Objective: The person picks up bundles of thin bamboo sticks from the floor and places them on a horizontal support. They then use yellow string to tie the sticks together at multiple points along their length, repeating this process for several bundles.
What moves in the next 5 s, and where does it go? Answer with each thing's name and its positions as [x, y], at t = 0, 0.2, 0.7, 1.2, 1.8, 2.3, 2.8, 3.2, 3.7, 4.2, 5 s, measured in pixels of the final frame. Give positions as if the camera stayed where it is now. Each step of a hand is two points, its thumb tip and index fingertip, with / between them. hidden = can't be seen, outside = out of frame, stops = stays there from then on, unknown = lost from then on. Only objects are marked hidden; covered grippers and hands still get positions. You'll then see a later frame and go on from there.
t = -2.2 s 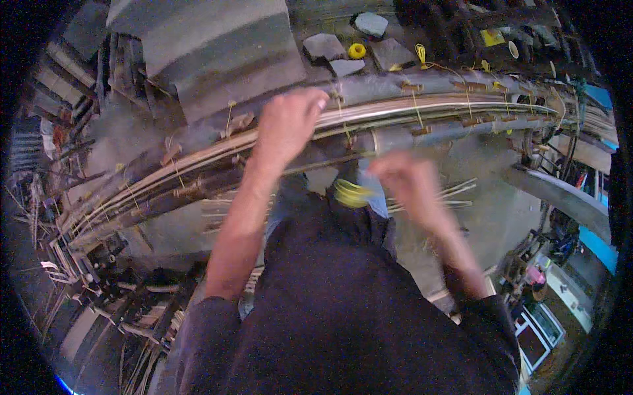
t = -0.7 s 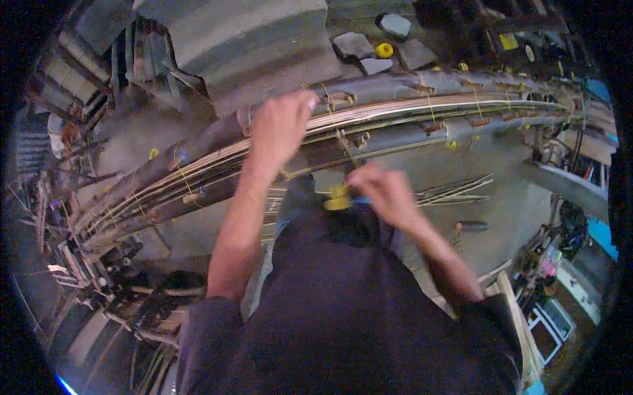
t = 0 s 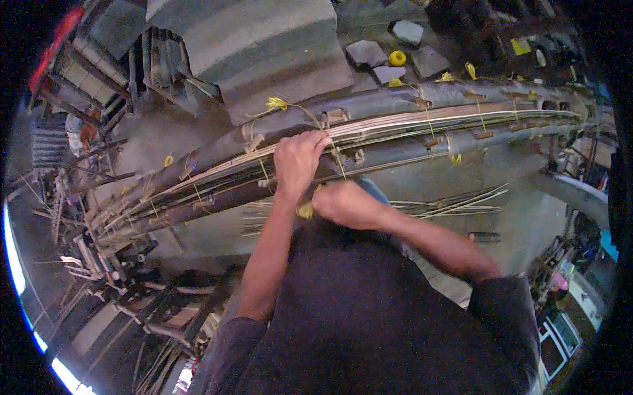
yellow string hank: [306, 210] [291, 211] [347, 181] stops
yellow string hank: [277, 104] [297, 69] [299, 101] [299, 101] [299, 101] [299, 101] [299, 101] [299, 101] [299, 101] hidden hidden
yellow string hank: hidden hidden hidden hidden hidden hidden [210, 195] [196, 57] [216, 140] [239, 206] hidden
left hand: [327, 141]/[320, 141] [327, 107]/[327, 118] [254, 79]/[261, 76] [221, 144]/[229, 139] [235, 149]/[228, 139] [207, 136]/[207, 134] [271, 153]/[265, 147] [270, 152]/[266, 150] [262, 91]/[262, 105] [159, 156]/[171, 151] [201, 175]/[203, 172]
right hand: [320, 188]/[324, 188] [299, 212]/[309, 209] [343, 150]/[346, 141] [332, 216]/[335, 224] [336, 215]/[337, 212] [330, 237]/[333, 230] [157, 137]/[166, 120] [232, 148]/[238, 140] [276, 196]/[277, 195] [216, 221]/[217, 222] [164, 207]/[175, 208]

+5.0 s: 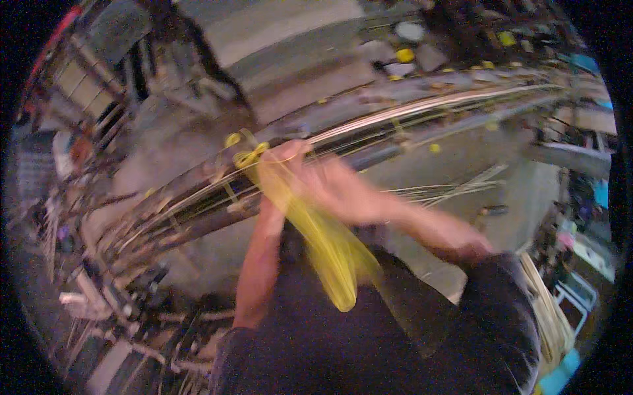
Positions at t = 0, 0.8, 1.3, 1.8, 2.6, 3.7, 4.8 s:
yellow string hank: [247, 155] [263, 55] hidden hidden hidden hidden hidden
yellow string hank: hidden [234, 136] [230, 189] [231, 236] hidden hidden hidden
yellow string hank: hidden hidden hidden hidden hidden [140, 146] [151, 258]
yellow string hank: hidden hidden hidden hidden [206, 233] [140, 143] hidden
left hand: [304, 147]/[301, 145] [200, 49]/[202, 42] [229, 179]/[226, 169] [230, 182]/[227, 184] [150, 144]/[156, 133] [177, 204]/[178, 202] [81, 224]/[86, 216]
right hand: [288, 176]/[294, 182] [298, 255]/[301, 220] [163, 214]/[161, 211] [240, 234]/[242, 231] [233, 176]/[224, 168] [149, 197]/[155, 193] [129, 220]/[127, 214]

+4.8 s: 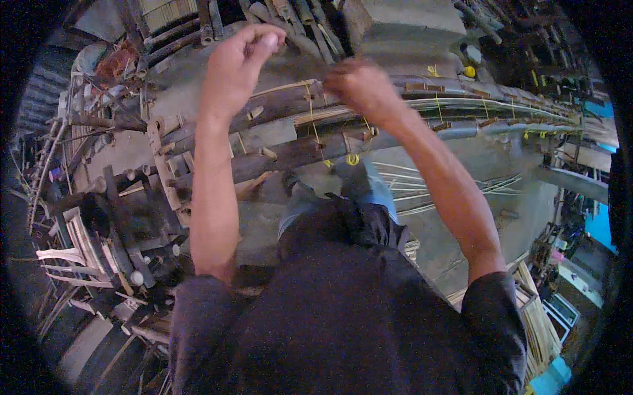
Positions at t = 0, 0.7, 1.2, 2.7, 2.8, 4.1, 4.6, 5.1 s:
thin bamboo sticks bundle: [425, 199] [425, 199] [425, 199] [425, 199] [425, 199] [425, 199] [425, 199] [430, 213]
yellow string hank: [329, 163] [329, 163] [272, 65] [281, 87] [285, 84] hidden hidden hidden
left hand: [265, 41]/[269, 42] [294, 105]/[294, 100] [352, 108]/[345, 106] [306, 125]/[297, 127] [309, 126]/[299, 128] [432, 50]/[427, 43] [523, 129]/[524, 118] [514, 137]/[518, 126]
right hand: [342, 93]/[337, 84] [367, 177]/[364, 173] [328, 38]/[333, 39] [302, 79]/[315, 87] [305, 66]/[314, 76] [462, 206]/[477, 195] [430, 201]/[426, 203] [425, 215]/[422, 219]

